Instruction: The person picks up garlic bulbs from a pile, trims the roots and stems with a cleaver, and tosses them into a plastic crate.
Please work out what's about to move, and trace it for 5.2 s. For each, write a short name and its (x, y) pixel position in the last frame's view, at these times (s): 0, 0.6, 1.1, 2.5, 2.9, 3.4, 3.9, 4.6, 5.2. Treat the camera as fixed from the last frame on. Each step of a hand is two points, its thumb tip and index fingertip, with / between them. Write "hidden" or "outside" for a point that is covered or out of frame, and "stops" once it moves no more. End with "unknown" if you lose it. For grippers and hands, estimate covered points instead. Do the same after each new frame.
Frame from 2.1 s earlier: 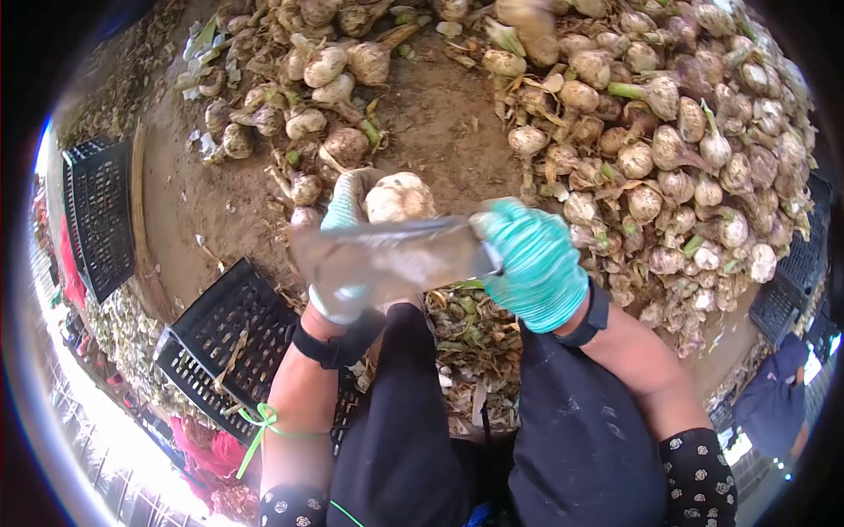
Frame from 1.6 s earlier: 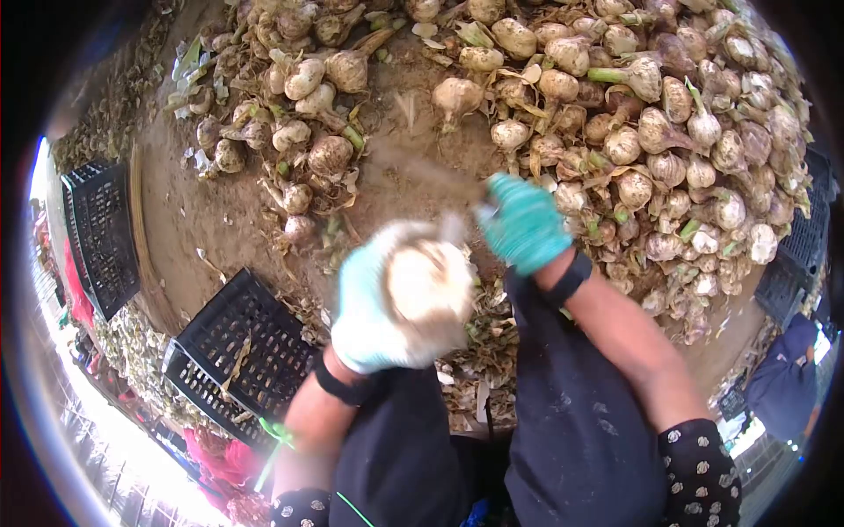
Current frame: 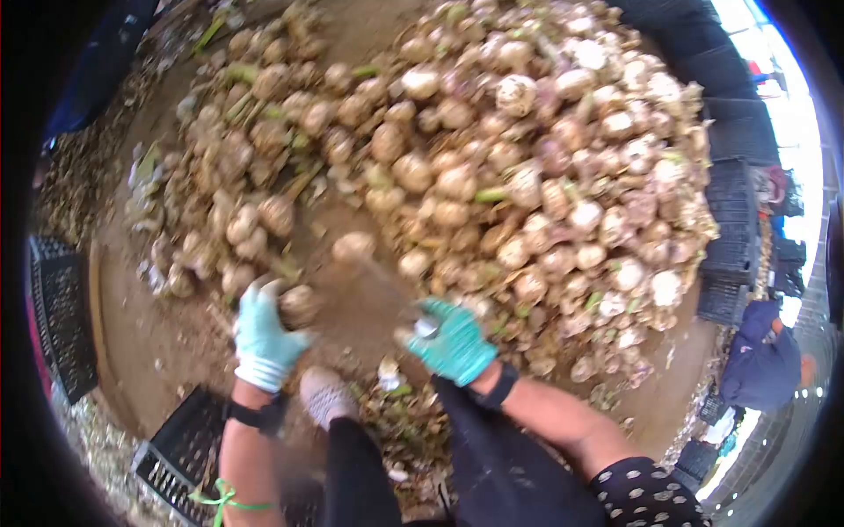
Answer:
steel cleaver: (376, 290) (323, 401) hidden (382, 270) (348, 288) (321, 406) (391, 251) (320, 354) (393, 265)
brownish garlic bulb: (299, 306) (324, 348) (368, 434) hidden hidden hidden hidden hidden hidden
purplish garlic bulb: (248, 359) (248, 359) (248, 359) (252, 353) (255, 362) (317, 357) (343, 382) (320, 380) hidden
small garlic bulb: (241, 326) (241, 326) (241, 326) (241, 326) (241, 326) (241, 326) (241, 326) (241, 326) (266, 329)
left hand: (304, 329)/(283, 285) (344, 370)/(318, 323) (376, 441)/(362, 377) (239, 370)/(242, 340) (258, 374)/(235, 350) (337, 394)/(310, 342) (357, 402)/(343, 366) (310, 374)/(302, 348) (219, 341)/(219, 315)
right hand: (400, 333)/(412, 308) (391, 374)/(376, 353) (407, 313)/(412, 304) (386, 332)/(396, 312) (363, 352)/(373, 326) (377, 379)/(356, 352) (386, 313)/(396, 304) (373, 351)/(369, 326) (391, 317)/(403, 302)

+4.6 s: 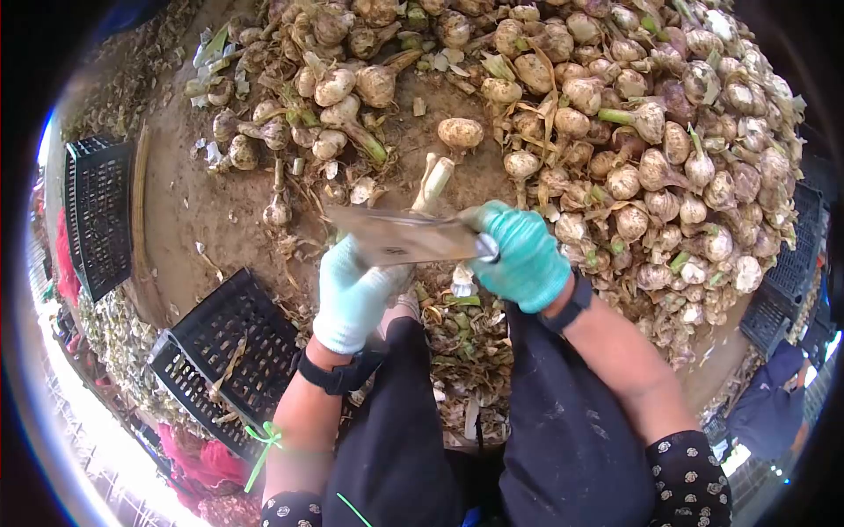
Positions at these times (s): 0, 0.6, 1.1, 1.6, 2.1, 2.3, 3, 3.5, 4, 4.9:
steel cleaver: (406, 237) (506, 157) (419, 190) (438, 233) (489, 148) (414, 205) (506, 138) (425, 226) (402, 287) (397, 250)
small garlic bulb: (277, 212) (318, 205) (374, 197) (459, 240) (451, 238) (411, 229) hidden hidden hidden hidden
pale garlic bulb: (328, 144) (328, 144) (328, 144) (328, 144) (328, 144) (328, 144) (373, 168) (423, 196) (415, 235) (406, 214)
left hand: (394, 257)/(390, 225) (276, 219)/(282, 190) (404, 220)/(385, 187) (468, 302)/(454, 238) (426, 218)/(399, 187) (423, 227)/(429, 216) (326, 159)/(338, 128) (420, 236)/(399, 186) (431, 264)/(413, 225) (432, 254)/(400, 202)
right hand: (470, 244)/(472, 215) (495, 212)/(507, 200) (460, 242)/(470, 209) (499, 239)/(498, 213) (464, 258)/(466, 226) (472, 245)/(475, 210) (503, 198)/(515, 185) (493, 244)/(500, 212) (476, 253)/(476, 234) (474, 252)/(476, 220)

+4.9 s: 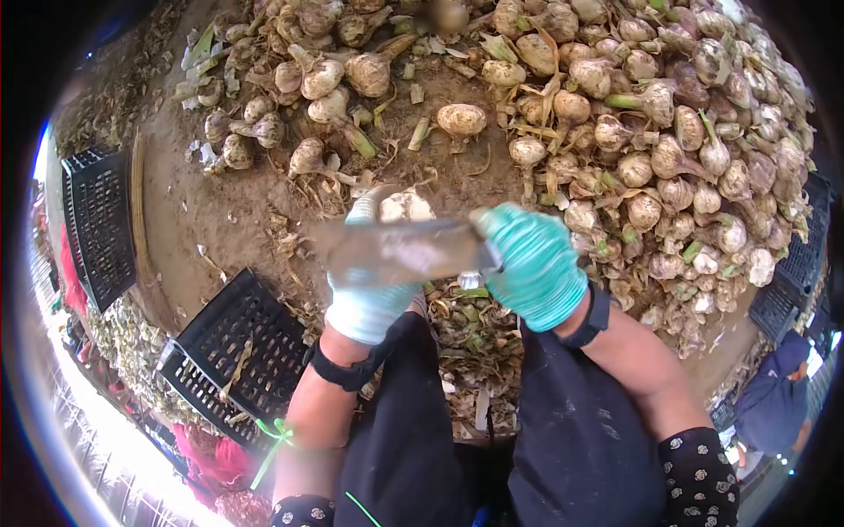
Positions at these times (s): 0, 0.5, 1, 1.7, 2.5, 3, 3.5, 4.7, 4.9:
steel cleaver: (398, 250) (469, 136) (402, 217) (485, 112) (452, 150) (513, 106) (399, 223) (481, 151) (488, 123)
pale garlic bulb: (406, 211) (441, 234) (407, 248) hidden hidden hidden hidden hidden hidden
tan garlic bulb: (306, 157) (306, 157) (306, 157) (304, 150) (423, 230) hidden hidden hidden hidden
garlic bulb with green stem: (328, 107) (328, 107) (328, 107) (328, 107) (328, 107) (329, 104) (418, 173) (415, 231) (433, 225)
left hand: (436, 253)/(399, 198) (472, 263)/(430, 188) (408, 251)/(400, 215) (326, 150)/(291, 166) (452, 260)/(423, 188) (351, 115)/(303, 114) (408, 208)/(415, 161) (459, 267)/(411, 192) (467, 263)/(411, 180)
right hand: (480, 249)/(481, 215) (462, 233)/(462, 217) (478, 232)/(475, 202) (486, 180)/(500, 169) (500, 195)/(510, 183) (503, 171)/(517, 159) (491, 218)/(490, 189) (491, 213)/(498, 190) (475, 212)/(476, 214)

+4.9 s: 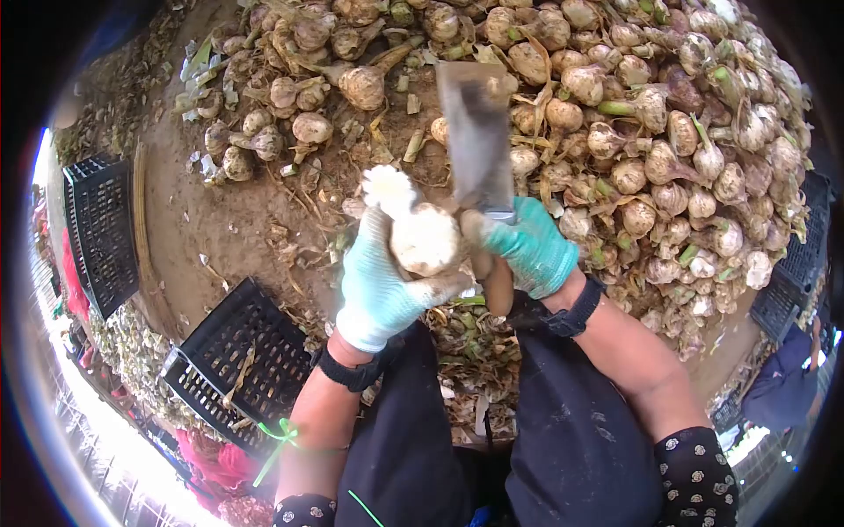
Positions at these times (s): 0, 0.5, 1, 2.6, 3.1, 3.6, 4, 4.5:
steel cleaver: (477, 137) (402, 205) (489, 127) (429, 178) (442, 142) (489, 141) (468, 101) (366, 255)
garlic bulb with green stem: (425, 238) (392, 236) (696, 47) hidden hidden hidden hidden hidden
pale garlic bulb: (311, 128) (311, 128) (311, 128) (311, 128) (311, 128) (311, 128) (313, 127) (394, 192)
large tan garlic bulb: (361, 87) (361, 87) (361, 87) (401, 269) (399, 252) (352, 203) outside hidden
left hand: (459, 275)/(404, 195) (401, 239)/(407, 222) (337, 77)/(353, 68) (345, 214)/(396, 221) (371, 223)/(385, 200) (329, 187)/(309, 153) (332, 137)/(291, 125) (416, 217)/(381, 161)
right hand: (465, 226)/(468, 226) (465, 232)/(463, 203) (481, 196)/(494, 183) (480, 205)/(482, 189) (437, 257)/(442, 224) (482, 202)/(496, 187) (467, 168)/(483, 158) (460, 240)/(451, 215)

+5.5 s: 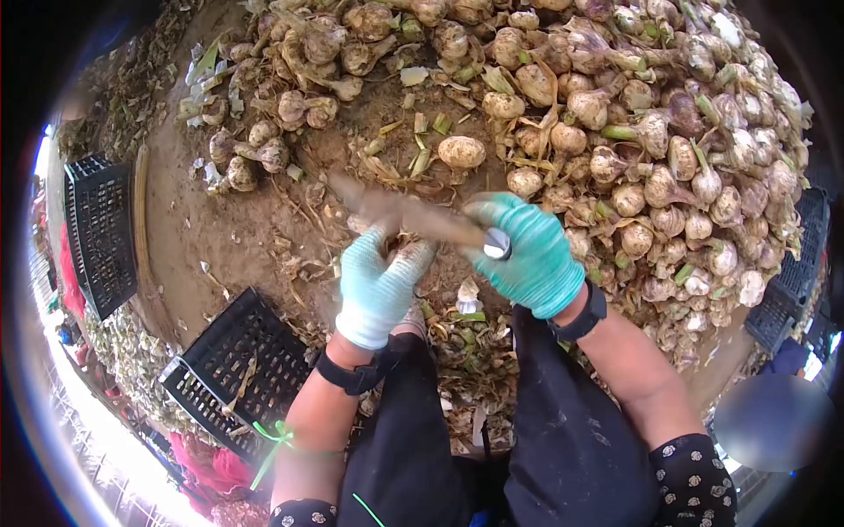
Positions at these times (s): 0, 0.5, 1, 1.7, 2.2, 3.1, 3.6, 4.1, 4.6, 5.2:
steel cleaver: (409, 213) (492, 126) (488, 125) (423, 188) (465, 156) (501, 136) (509, 130) (521, 152) (537, 155) (515, 175)
pale garlic bulb: (400, 244) (689, 76) hidden hidden hidden hidden hidden hidden hidden hidden
tan garlic bulb: (320, 112) (341, 117) (361, 123) (424, 287) (407, 251) (671, 94) hidden hidden hidden hidden
small garlic bulb with dry stem: hidden hidden hidden (355, 118) (355, 118) (355, 118) (355, 118) (355, 118) (325, 124) (193, 261)
garlic bulb with long stem: hidden hidden hidden (296, 102) (296, 102) (296, 102) (315, 132) (337, 164) (329, 177) (329, 177)
left hand: (424, 250)/(418, 226) (378, 96)/(379, 18) (357, 130)/(349, 108) (461, 287)/(436, 239) (374, 223)/(396, 203) (403, 120)/(415, 68) (306, 99)/(291, 81) (317, 201)/(318, 169) (323, 131)/(331, 96) (308, 224)/(312, 179)
right hand: (465, 253)/(467, 213) (495, 195)/(512, 181) (498, 185)/(513, 168) (489, 222)/(490, 214) (453, 274)/(452, 231) (482, 205)/(491, 192) (488, 195)/(498, 185) (500, 217)/(508, 200) (512, 219)/(521, 204) (496, 246)/(507, 228)

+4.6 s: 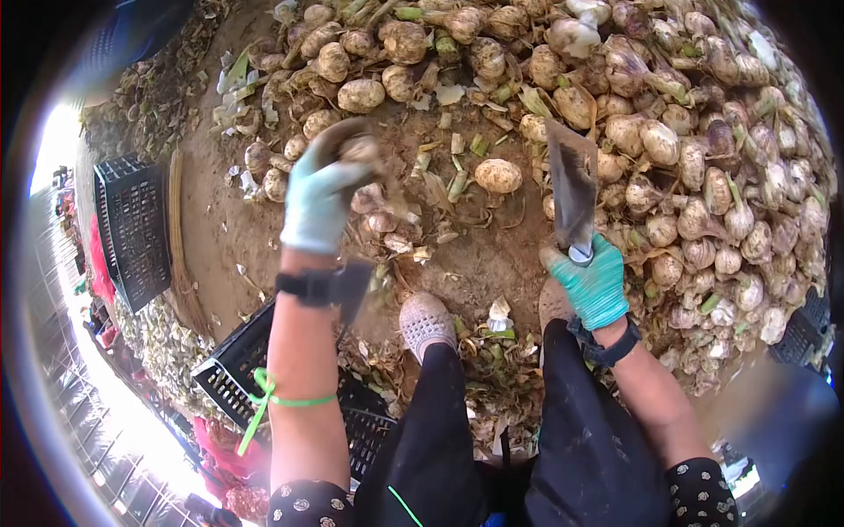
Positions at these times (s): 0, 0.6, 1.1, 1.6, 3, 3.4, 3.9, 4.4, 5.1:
steel cleaver: (572, 187) (550, 207) (560, 212) (521, 205) (516, 205) (450, 268) (516, 191) (434, 269) (510, 193)
small garlic bulb with dry stem: (360, 153) (232, 282) (179, 361) hidden hidden hidden hidden hidden hidden
garlic bulb with long stem: (368, 199) (368, 199) (368, 199) (367, 197) (453, 304) (420, 302) hidden hidden hidden
small pinkish garlic bulb: (381, 221) (381, 221) (381, 221) (381, 221) (381, 221) (381, 221) (379, 224) (398, 236) (435, 261)
left hand: (358, 162)/(365, 123) (345, 250)/(348, 208) (200, 382)/(179, 351) (384, 189)/(361, 206) (426, 288)/(422, 249) (415, 286)/(415, 272) (386, 229)/(366, 204) (422, 273)/(423, 259) (449, 283)/(435, 238)
right hand: (545, 253)/(555, 235) (527, 278)/(539, 258) (533, 278)/(544, 261) (507, 278)/(522, 262) (473, 324)/(480, 287) (511, 273)/(510, 253) (516, 256)/(532, 238) (494, 277)/(498, 256) (470, 287)/(472, 266)

